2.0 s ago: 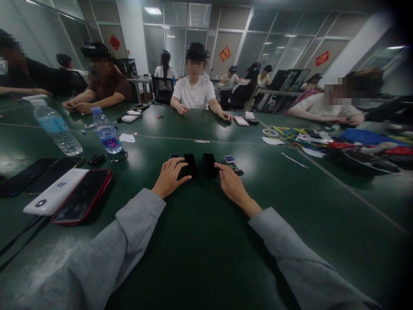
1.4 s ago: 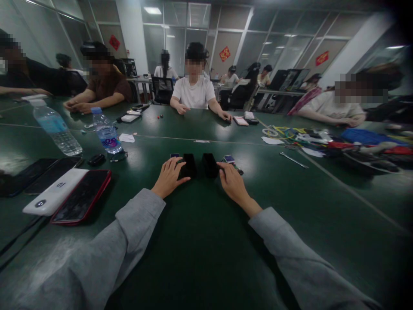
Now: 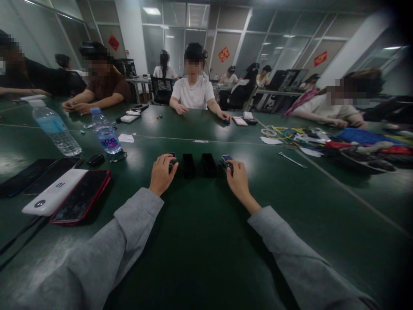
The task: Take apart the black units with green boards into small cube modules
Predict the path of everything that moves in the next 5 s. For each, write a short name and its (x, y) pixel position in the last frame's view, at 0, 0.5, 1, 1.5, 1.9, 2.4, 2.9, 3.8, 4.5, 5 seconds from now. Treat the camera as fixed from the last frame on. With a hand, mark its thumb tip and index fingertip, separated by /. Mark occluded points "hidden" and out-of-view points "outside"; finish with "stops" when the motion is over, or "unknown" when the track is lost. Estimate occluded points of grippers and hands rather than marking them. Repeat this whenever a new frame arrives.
left hand: (177, 164)/(175, 159) (180, 168)/(178, 162) (179, 168)/(177, 161) (179, 168)/(177, 162) (178, 168)/(177, 162) (178, 168)/(176, 161) (178, 168)/(177, 162) (163, 157)/(165, 159) (173, 164)/(169, 156) (169, 162)/(169, 155)
right hand: (229, 169)/(228, 161) (228, 171)/(226, 162) (228, 171)/(226, 162) (229, 171)/(226, 162) (228, 171)/(226, 162) (228, 172)/(226, 162) (228, 171)/(226, 162) (233, 167)/(231, 161) (229, 170)/(231, 163) (209, 178)/(208, 169)

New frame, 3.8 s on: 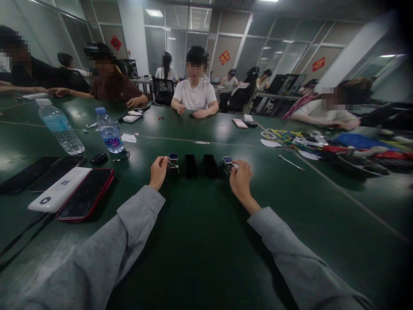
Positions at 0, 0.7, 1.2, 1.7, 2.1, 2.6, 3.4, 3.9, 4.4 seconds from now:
black plastic case: (210, 165) (210, 165) (210, 165) (209, 166) (209, 166) (210, 166) (306, 196) (338, 212) (384, 236)
left hand: (166, 157)/(168, 159) (176, 164)/(171, 156) (172, 162)/(171, 155) stops
right hand: (234, 169)/(233, 163) (230, 171)/(232, 164) (212, 178)/(210, 169) (212, 177)/(212, 173) (212, 178)/(211, 173) (211, 179)/(212, 174) (312, 216)/(314, 210) unknown

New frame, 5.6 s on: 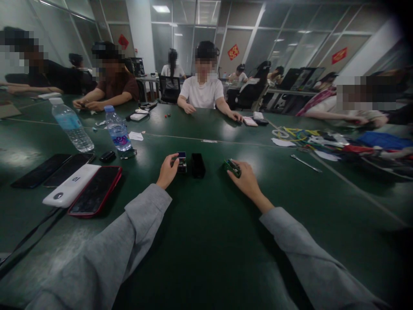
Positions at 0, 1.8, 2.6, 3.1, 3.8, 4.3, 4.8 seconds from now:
green circuit board with cube modules: (233, 168) hidden hidden (219, 166) (222, 161) stops
left hand: (178, 160)/(178, 155) (177, 161)/(178, 155) (178, 160)/(178, 155) (178, 160)/(178, 155) (179, 161)/(178, 155) (179, 162)/(180, 156) (186, 165)/(182, 157)

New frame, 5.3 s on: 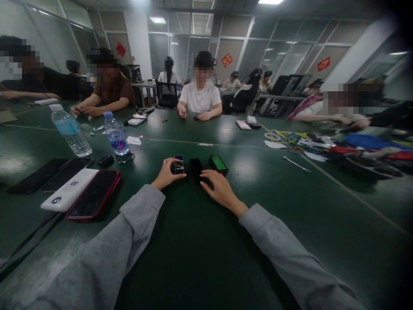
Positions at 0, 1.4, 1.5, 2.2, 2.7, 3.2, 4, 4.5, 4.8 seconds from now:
black plastic case: (196, 170) (197, 169) (196, 169) (201, 181) (273, 201) (384, 232) stops
left hand: (184, 176)/(179, 162) (186, 177)/(181, 164) (186, 177)/(181, 164) (186, 177)/(181, 163) (185, 177)/(180, 163) (178, 164)/(178, 161) (171, 160)/(175, 161) (172, 160)/(174, 159) (175, 162)/(178, 160)
right hand: (202, 183)/(201, 177) (201, 186)/(196, 175) (201, 187)/(196, 175) (210, 195)/(206, 178) unknown

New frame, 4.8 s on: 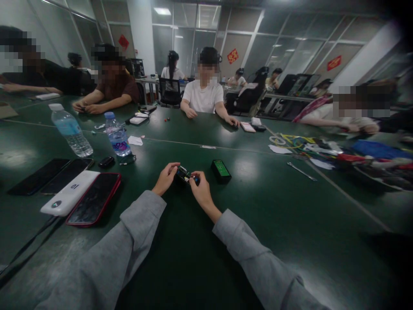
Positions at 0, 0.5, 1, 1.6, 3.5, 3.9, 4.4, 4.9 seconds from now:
black plastic case: (391, 249) (391, 249) (391, 249) (391, 249) (305, 224) (189, 184) (191, 181) (190, 181)
green circuit board with cube modules: (185, 175) (186, 176) (188, 179) (186, 177) (303, 218) (190, 181) stops
right hand: (192, 178)/(193, 174) (194, 178)/(192, 174) (196, 176)/(192, 174) (187, 183)/(188, 176) (287, 227)/(286, 213) (191, 192)/(193, 177) (192, 187)/(194, 175) (190, 186)/(190, 175)

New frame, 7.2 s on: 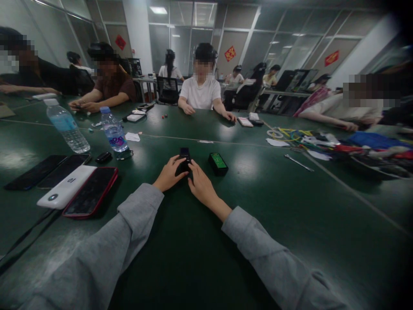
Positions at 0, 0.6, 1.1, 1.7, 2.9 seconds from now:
black plastic case: (185, 159) (185, 159) (184, 159) (175, 146) (174, 160)
left hand: (186, 172)/(186, 158) (183, 172)/(187, 164) (181, 168)/(183, 164) (177, 162)/(176, 159) (167, 166)/(170, 161)

